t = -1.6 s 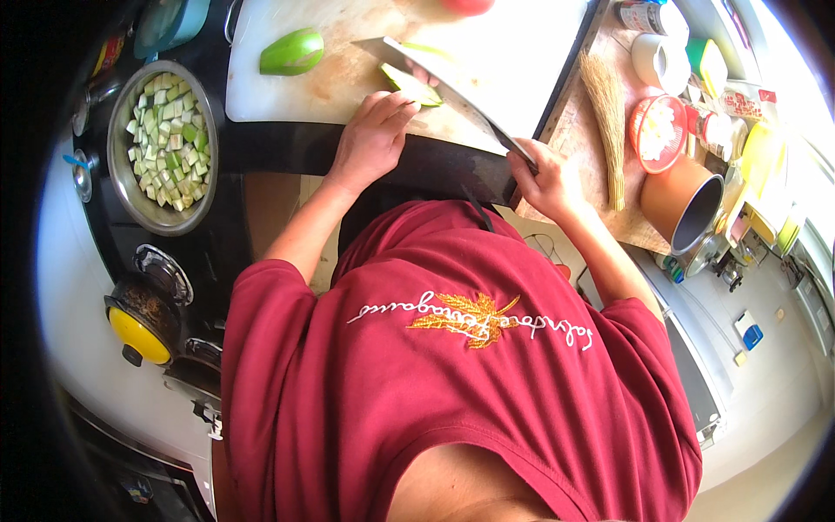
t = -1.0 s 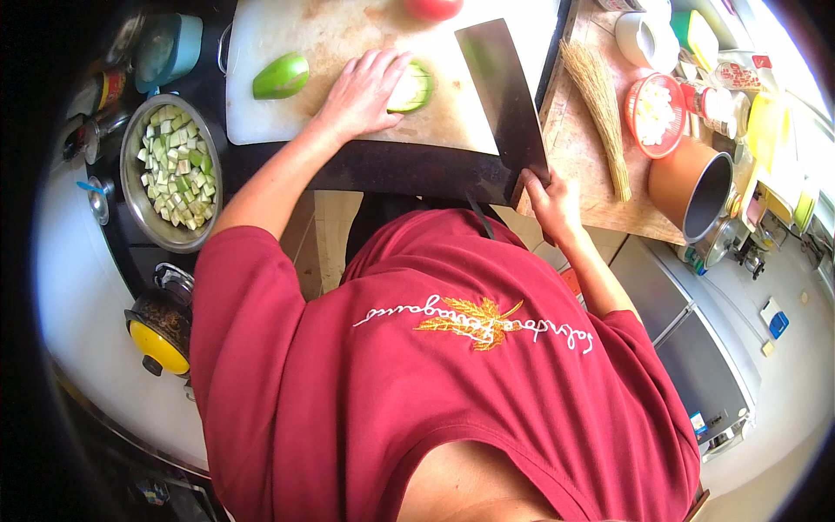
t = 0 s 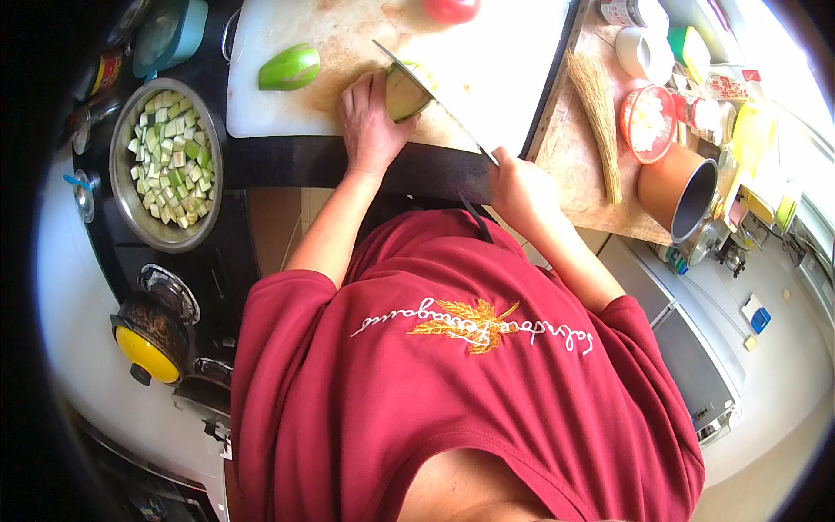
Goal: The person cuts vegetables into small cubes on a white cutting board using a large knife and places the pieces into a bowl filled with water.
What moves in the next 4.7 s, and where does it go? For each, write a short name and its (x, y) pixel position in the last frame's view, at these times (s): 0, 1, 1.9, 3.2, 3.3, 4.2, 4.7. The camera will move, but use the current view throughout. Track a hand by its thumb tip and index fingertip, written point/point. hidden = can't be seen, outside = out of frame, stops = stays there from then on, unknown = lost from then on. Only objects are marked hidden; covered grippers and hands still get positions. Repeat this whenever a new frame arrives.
steel cleaver with wooden handle: (446, 111) (441, 119) (423, 114) (417, 98) (427, 94) (447, 120) (491, 159)
green eggplant piece with pale cut faces: (404, 91) (403, 94) (396, 99) (391, 99) (393, 97) (360, 83) (402, 79)
left hand: (413, 112)/(386, 69) (404, 118)/(378, 82) (386, 127)/(369, 98) (382, 124)/(362, 98) (374, 115)/(352, 92) (330, 62)/(360, 55) (402, 73)/(393, 44)
right hand: (491, 168)/(497, 165) (485, 174)/(492, 168) (464, 173)/(471, 165) (456, 159)/(460, 149) (464, 160)/(470, 147) (464, 184)/(467, 189) (480, 200)/(477, 209)

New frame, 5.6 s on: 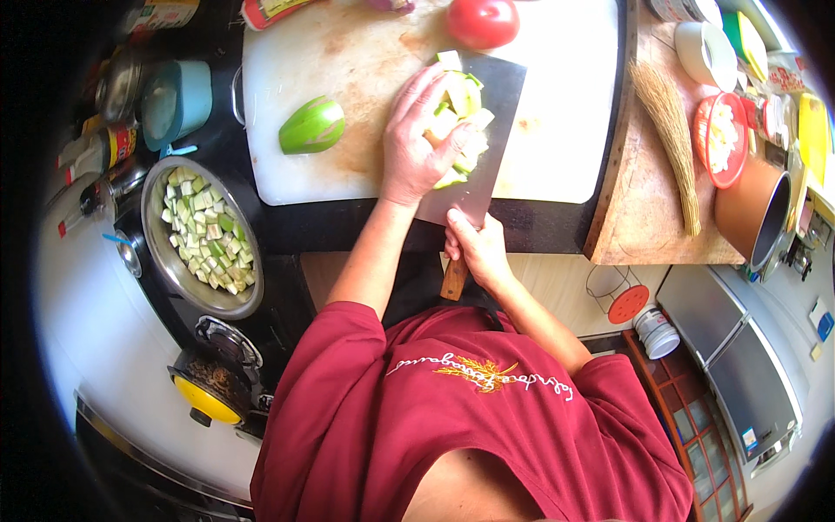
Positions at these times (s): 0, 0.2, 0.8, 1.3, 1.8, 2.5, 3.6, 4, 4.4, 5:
steel cleaver with wooden handle: (475, 159) (480, 166) (235, 247) (231, 255) (509, 146) (538, 199) (481, 171) (487, 175) (437, 152) (493, 196)
green eggplant piece with pale cut faces: (451, 120) (456, 130) (215, 224) (226, 247) hidden hidden hidden hidden hidden hidden
glossy green eggplant piece: (312, 125) (312, 125) (312, 125) (312, 125) (337, 116) (376, 113) (431, 155) (431, 156) (438, 166) (429, 165)
left hand: (473, 123)/(450, 76) (457, 136)/(429, 91) (180, 249)/(179, 233) (178, 245)/(168, 240) (356, 133)/(322, 99) (399, 124)/(373, 101) (448, 183)/(430, 158) (449, 183)/(432, 158) (450, 186)/(436, 160) (439, 186)/(432, 172)
right hand: (451, 213)/(451, 225) (458, 230)/(461, 244) (261, 283)/(283, 275) (295, 314)/(308, 286) (525, 247)/(539, 239) (559, 271)/(566, 253) (570, 219)/(563, 196) (573, 222)/(569, 203) (522, 182)/(521, 172) (566, 243)/(560, 222)

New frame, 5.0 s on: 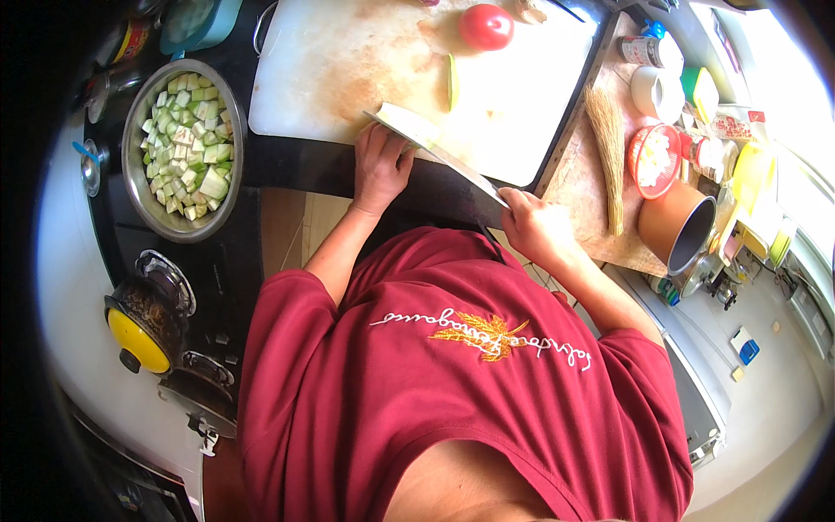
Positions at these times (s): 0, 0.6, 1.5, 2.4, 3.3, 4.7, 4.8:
steel cleaver with wooden handle: (453, 164) (447, 162) (527, 149) (484, 159) (488, 147) (445, 155) (446, 156)
glossy green eggplant piece: (404, 129) (403, 131) (405, 126) (411, 111) stops
left hand: (408, 149)/(406, 135) (403, 149)/(405, 137) (439, 78)/(452, 76) (403, 134)/(417, 91) (402, 129)/(403, 100) (395, 131)/(391, 110) (395, 130)/(393, 109)
right hand: (508, 211)/(505, 195) (506, 202)/(504, 190) (532, 209)/(533, 205) (500, 216)/(503, 207) (501, 208)/(504, 198) (471, 218)/(476, 216) (472, 219)/(478, 217)

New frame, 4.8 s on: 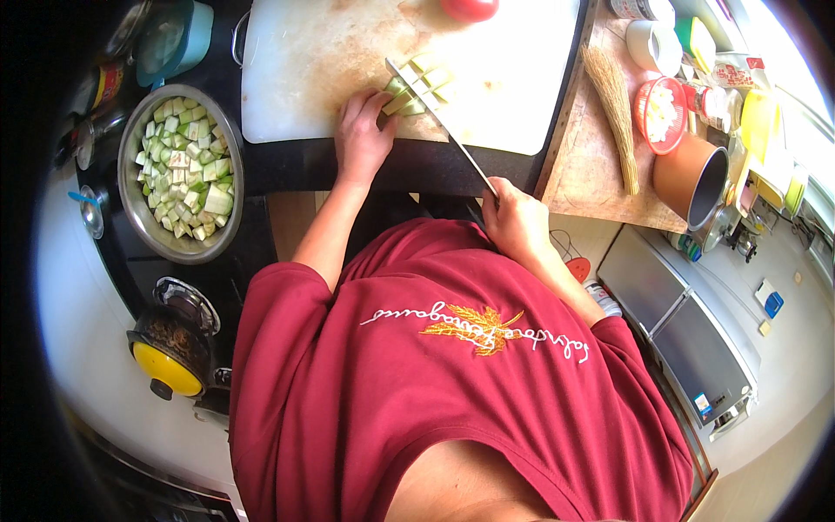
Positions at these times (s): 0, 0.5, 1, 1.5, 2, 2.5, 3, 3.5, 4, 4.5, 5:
steel cleaver with wooden handle: (450, 134) (424, 103) (433, 114) (433, 116) (428, 121) (406, 107) (499, 137) (443, 135) (436, 125) (487, 141) (470, 141)
glossy green eggplant piece: (411, 90) (411, 90) (412, 88) (413, 88) (407, 93) (415, 91) (416, 89) (416, 89) (416, 89) (416, 89) (429, 81)
left hand: (394, 115)/(388, 95) (394, 114)/(390, 95) (395, 114)/(392, 95) (395, 114)/(393, 98) (389, 120)/(382, 100) (393, 113)/(389, 101) (382, 115)/(380, 100) (365, 98)/(368, 80) (373, 79)/(370, 75) (402, 109)/(391, 68) (442, 95)/(443, 68)
right hand: (486, 194)/(491, 191) (460, 160)/(466, 156) (466, 171)/(471, 164) (466, 175)/(470, 170) (463, 182)/(467, 174) (445, 164)/(449, 159) (496, 189)/(496, 191) (475, 190)/(478, 184) (472, 181)/(476, 179) (495, 198)/(494, 199) (471, 186)/(472, 196)

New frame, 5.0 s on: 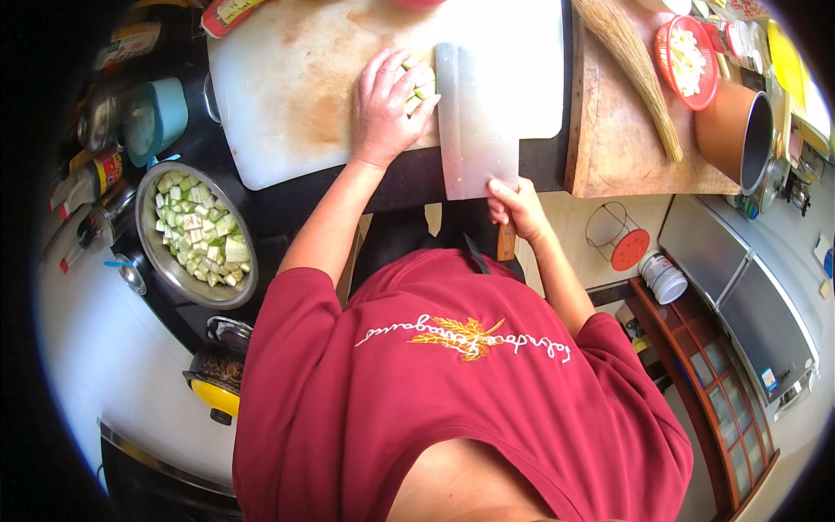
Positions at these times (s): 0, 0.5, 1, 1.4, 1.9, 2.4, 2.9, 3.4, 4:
steel cleaver with wooden handle: (480, 134) (532, 140) (437, 119) (267, 164) (245, 198) (393, 130) (251, 223) (206, 232) (192, 238)
glossy green eggplant piece: (412, 84) (409, 85) (400, 91) (217, 160) (183, 244) hidden hidden hidden hidden
left hand: (433, 94)/(423, 65) (433, 92)/(425, 64) (427, 101)/(411, 77) (228, 158)/(203, 156) (197, 244)/(190, 243) (252, 234)/(268, 236) (200, 277)/(208, 259) (202, 233)/(203, 216) (195, 220)/(172, 202)
right hand: (491, 184)/(496, 194) (523, 190)/(524, 201) (429, 182)/(435, 191) (312, 233)/(330, 226) (303, 244)/(325, 232) (446, 188)/(466, 190) (311, 247)/(330, 238) (240, 237)/(248, 227) (229, 244)/(237, 239)

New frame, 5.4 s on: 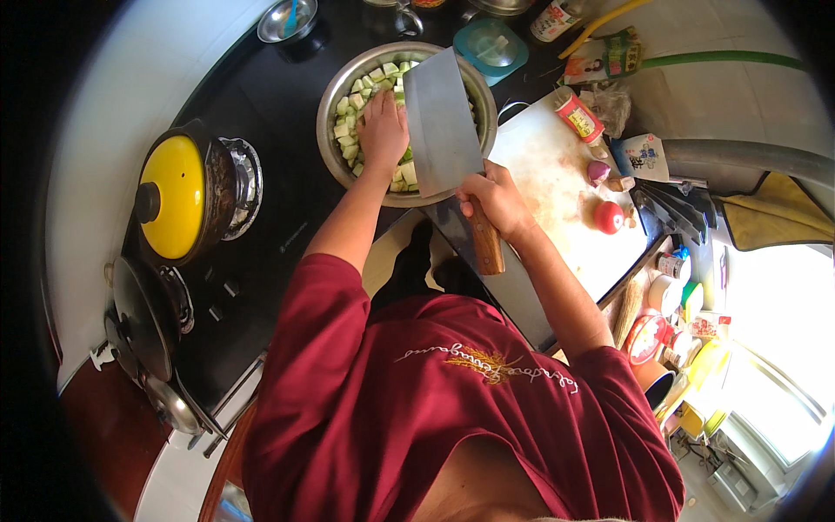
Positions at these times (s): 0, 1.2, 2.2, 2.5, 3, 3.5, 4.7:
steel cleaver with wooden handle: (447, 137) (446, 139) (472, 137) (465, 122) (451, 132) (467, 153) (476, 140)
left hand: (404, 110)/(392, 96) (396, 121)/(394, 110) (394, 121)/(393, 108) (443, 123)/(432, 101) (360, 100)/(364, 99) (375, 91)/(381, 97) (399, 125)/(395, 124)
right hand: (464, 182)/(465, 187) (469, 185)/(468, 188) (493, 186)/(487, 187) (475, 172)/(473, 173) (507, 194)/(504, 161) (520, 181)/(521, 166) (532, 158)/(533, 149)

